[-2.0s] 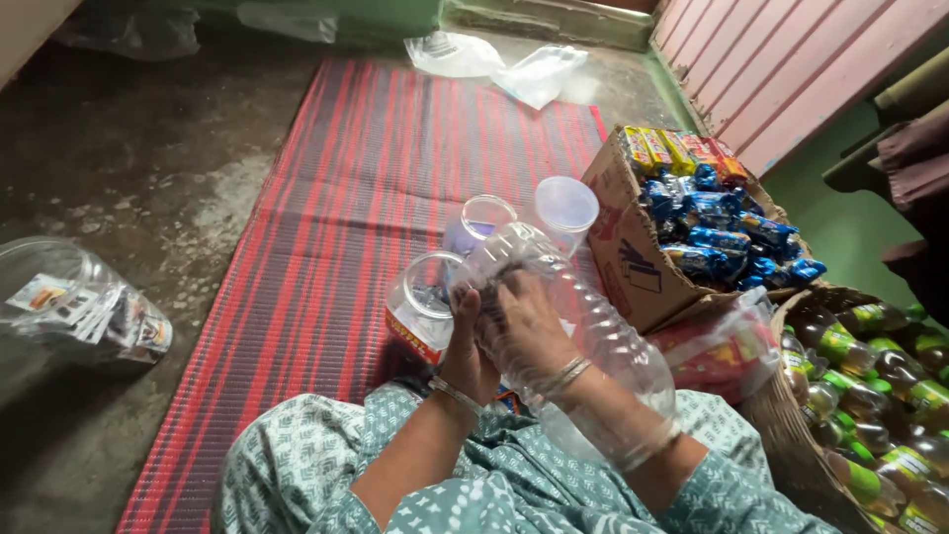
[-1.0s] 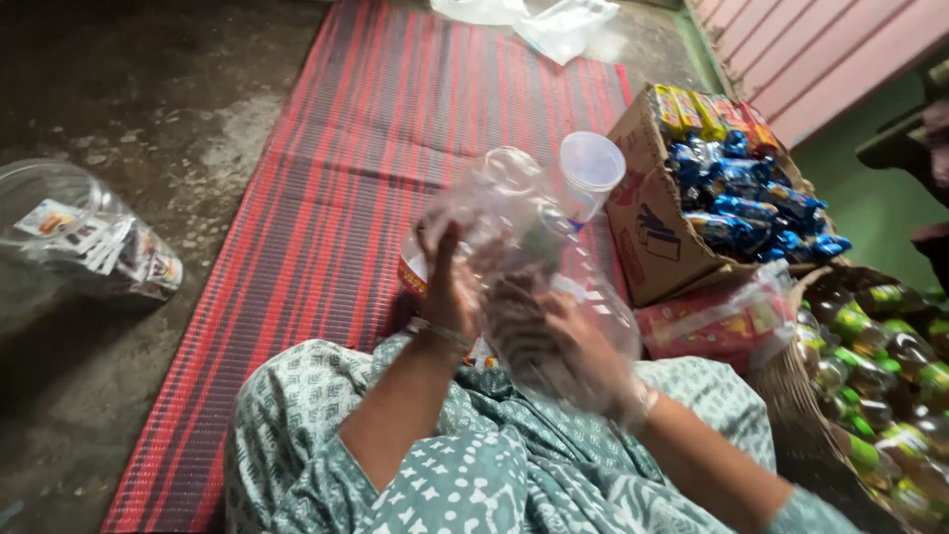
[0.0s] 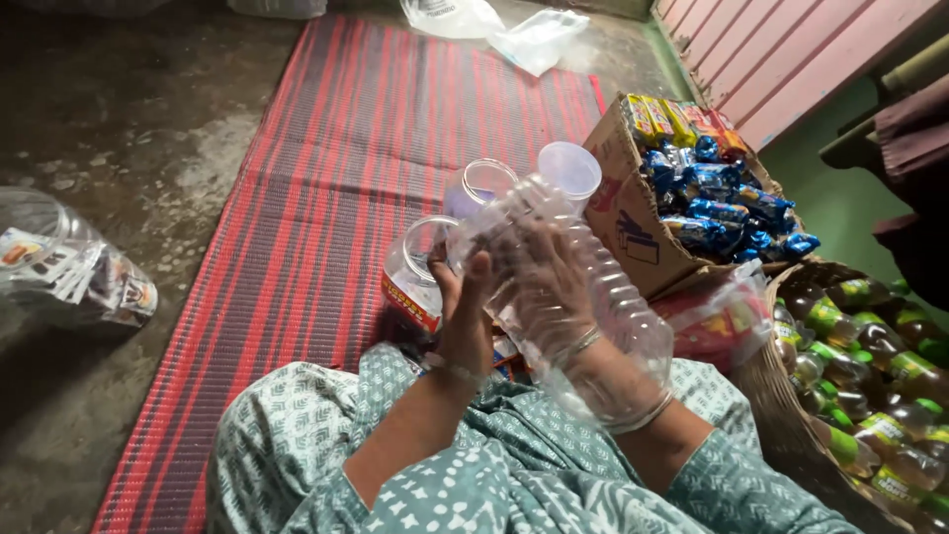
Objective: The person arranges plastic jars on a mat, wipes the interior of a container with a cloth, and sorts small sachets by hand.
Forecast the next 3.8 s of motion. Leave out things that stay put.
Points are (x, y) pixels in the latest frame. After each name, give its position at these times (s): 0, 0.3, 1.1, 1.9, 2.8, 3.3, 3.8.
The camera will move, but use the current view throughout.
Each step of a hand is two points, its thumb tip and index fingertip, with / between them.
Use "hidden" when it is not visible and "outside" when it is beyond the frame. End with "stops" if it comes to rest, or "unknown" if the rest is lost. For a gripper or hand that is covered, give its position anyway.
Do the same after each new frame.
large ribbed clear plastic jar: (560, 300) (560, 306) (507, 275) (506, 244) (533, 261) (508, 235) (530, 252)
dark brown cloth: (525, 260) (474, 243) (494, 337) (505, 341) (483, 218) (505, 265) (524, 259)
left hand: (479, 259)/(454, 230) (450, 262)/(500, 234) (418, 240)/(478, 227) (417, 245)/(509, 223) (470, 265)/(500, 243) (460, 256)/(442, 211) (484, 258)/(520, 226)
right hand: (510, 272)/(504, 224) (495, 285)/(492, 238) (504, 382)/(497, 365) (513, 411)/(505, 314) (486, 297)/(473, 257) (518, 347)/(495, 314) (518, 348)/(504, 284)

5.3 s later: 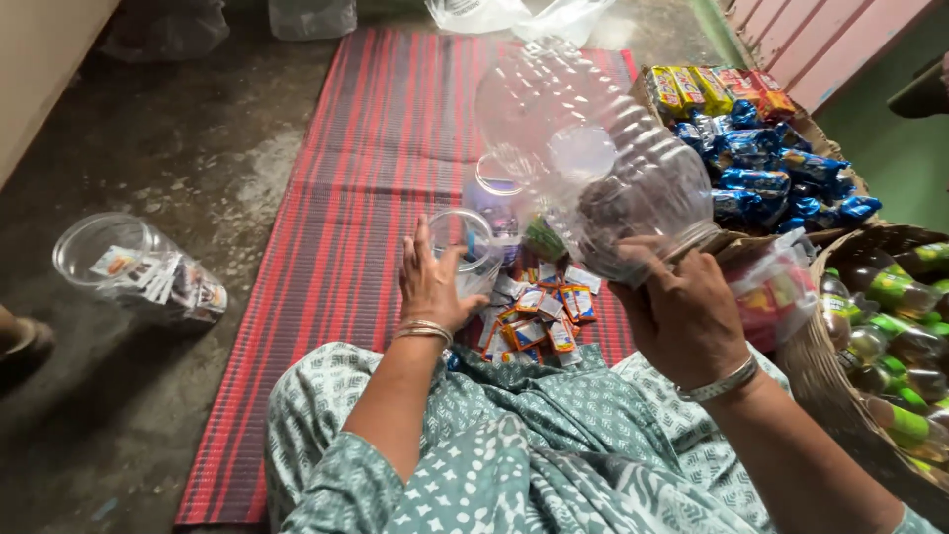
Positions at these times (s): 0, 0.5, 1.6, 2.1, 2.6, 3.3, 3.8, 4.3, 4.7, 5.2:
large ribbed clear plastic jar: (593, 160) (581, 206) (414, 274) (420, 263) stops
dark brown cloth: (614, 217) (605, 239) (401, 238) (546, 219) (615, 296) (603, 294) (556, 284) (526, 287) (546, 292) (528, 280)
clear jar with red and yellow label: (460, 260) (397, 191) (391, 176) stops
small orange, blue and white sachet: hidden hidden hidden hidden (535, 305) (505, 291) (520, 307) (540, 328) (521, 308) (515, 305)
left hand: (482, 301)/(461, 249) (418, 215)/(396, 202) (429, 272)/(390, 206) (445, 275)/(411, 210) (538, 323)/(534, 290) (510, 294)/(509, 291) (509, 305)/(539, 291) (540, 336)/(546, 297) (493, 301)/(530, 285) (479, 300)/(525, 282)
right hand: (616, 284)/(620, 250) (610, 301)/(607, 272) (422, 261)/(391, 228) (572, 219)/(557, 198) (630, 280)/(620, 271) (636, 276)/(625, 264) (535, 338)/(531, 296) (550, 278)/(542, 274) (552, 329)/(547, 296) (515, 308)/(511, 276)

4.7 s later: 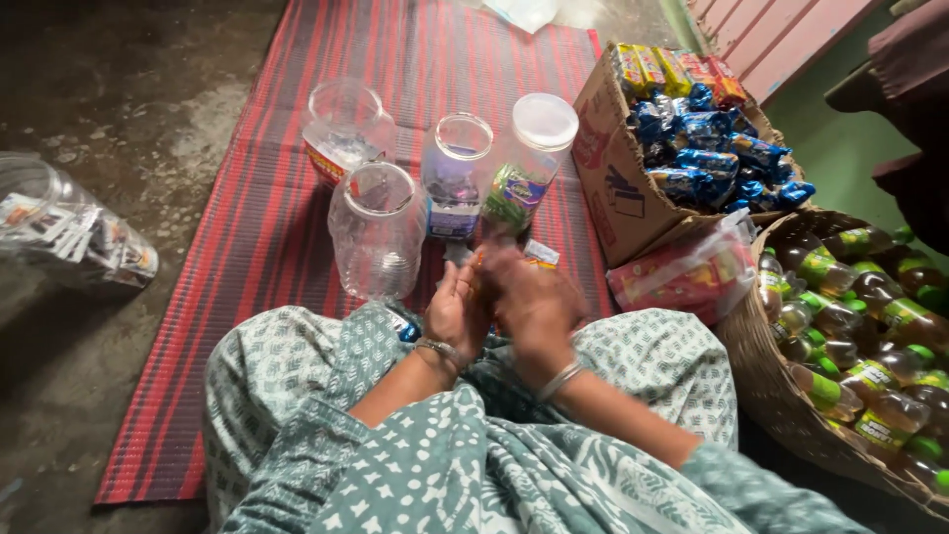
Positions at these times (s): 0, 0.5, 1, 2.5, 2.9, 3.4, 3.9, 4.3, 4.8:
dark brown cloth: (504, 260) (486, 247) (475, 298) (484, 260) (476, 359) (508, 255) (479, 255) (466, 335) (502, 334)
small orange, blue and white sachet: (477, 276) (472, 273) (465, 269) hidden (454, 282) (467, 277) hidden hidden hidden
left hand: (449, 267)/(488, 252) (434, 266)/(483, 248) (419, 262)/(476, 249) (420, 258)/(463, 244) (442, 259)/(473, 243) (441, 243)/(492, 237) (435, 256)/(471, 233) (425, 270)/(463, 260) (385, 168)/(393, 171)
right hand: (509, 297)/(505, 264) (472, 275)/(468, 242) (478, 348)/(460, 317) (447, 298)/(430, 250) (492, 356)/(477, 330) (486, 290)/(474, 245) (472, 281)/(463, 242) (483, 359)/(467, 328) (551, 307)/(536, 299)

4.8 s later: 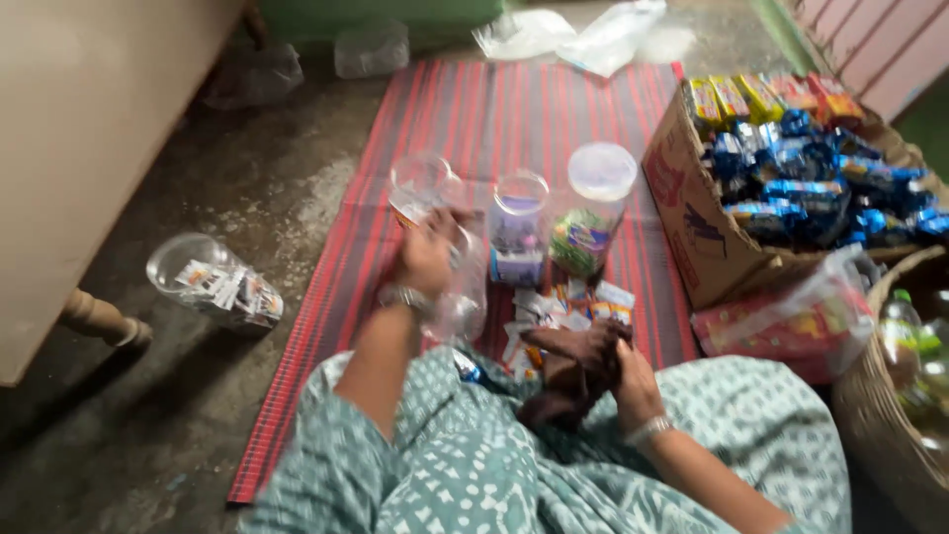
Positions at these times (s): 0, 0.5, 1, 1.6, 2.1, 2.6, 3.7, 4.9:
dark brown cloth: (571, 371) (584, 361) (590, 367) (605, 339) (561, 323) (564, 318) (543, 300) (609, 332)
small orange, blue and white sachet: hidden hidden hidden (526, 311) (538, 312) (550, 313) hidden (535, 306)
left hand: (450, 218)/(458, 220) (488, 223)/(491, 212) (543, 353)/(541, 327) (526, 313)/(523, 289) (523, 300)/(549, 286) (563, 319)/(570, 295) (497, 290)/(546, 279) (516, 290)/(535, 275)
right hand: (621, 345)/(607, 336) (643, 333)/(624, 325) (649, 332)/(626, 325) (661, 299)/(635, 290) (535, 338)/(531, 295) (561, 296)/(565, 290) (528, 331)/(518, 294) (670, 277)/(662, 265)

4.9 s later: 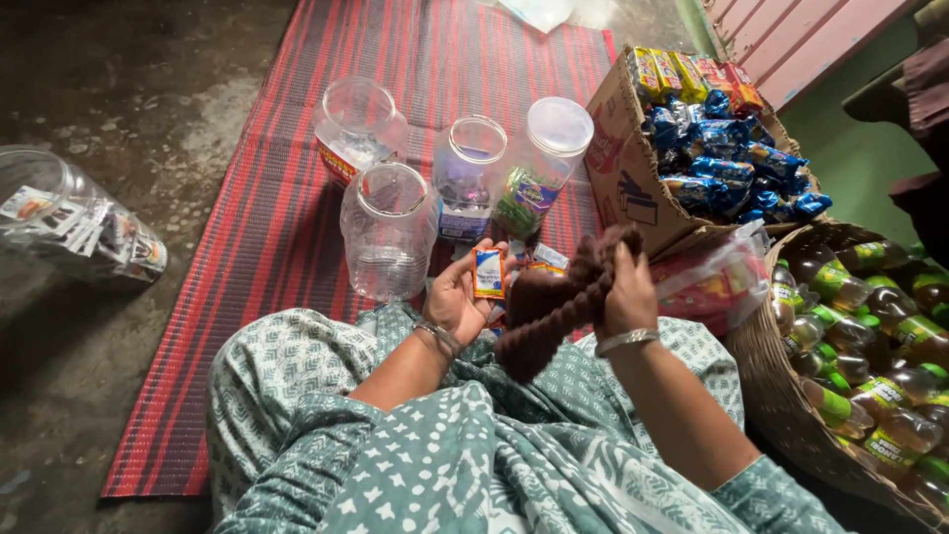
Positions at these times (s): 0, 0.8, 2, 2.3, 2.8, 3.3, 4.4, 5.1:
dark brown cloth: (560, 301) (514, 288) (524, 314) (513, 322) (501, 258) (485, 256) (492, 348) (414, 272)
small orange, blue and white sachet: (488, 273) (505, 289) (504, 271) (497, 279) (479, 283) (471, 283) (472, 282) (369, 192)
left hand: (470, 255)/(488, 240) (500, 309)/(518, 265) (459, 240)/(501, 240) (499, 269)/(512, 243) (469, 255)/(489, 238) (448, 259)/(491, 243) (410, 257)/(470, 241) (311, 191)/(351, 161)
right hand: (626, 250)/(615, 237) (525, 259)/(517, 250) (528, 283)/(528, 263) (520, 276)/(522, 259) (513, 265)/(488, 242) (480, 263)/(484, 229) (495, 309)/(490, 293) (388, 204)/(392, 191)

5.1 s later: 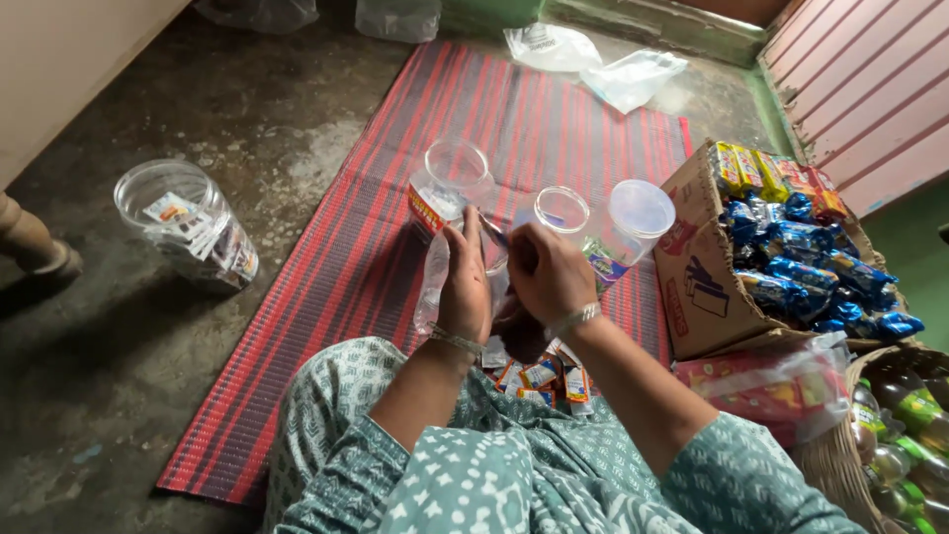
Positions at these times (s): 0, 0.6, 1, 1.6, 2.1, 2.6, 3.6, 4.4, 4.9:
dark brown cloth: (522, 314) (569, 371) (543, 389) (576, 377) (577, 367) (548, 302) (557, 370) (556, 302) (561, 331)
left hand: (448, 227)/(474, 203) (489, 238)/(540, 235) (557, 301)/(554, 300) (557, 298)/(550, 290) (547, 297)/(558, 280) (517, 273)/(560, 268) (544, 284)/(565, 274) (527, 271)/(566, 263) (517, 273)/(569, 279)
right hand: (509, 248)/(514, 236) (543, 305)/(548, 299) (505, 333)/(508, 320) (550, 309)/(558, 300) (572, 340)/(578, 320) (547, 314)/(551, 270) (569, 367)/(552, 352) (557, 301)/(554, 263) (558, 344)/(554, 306)

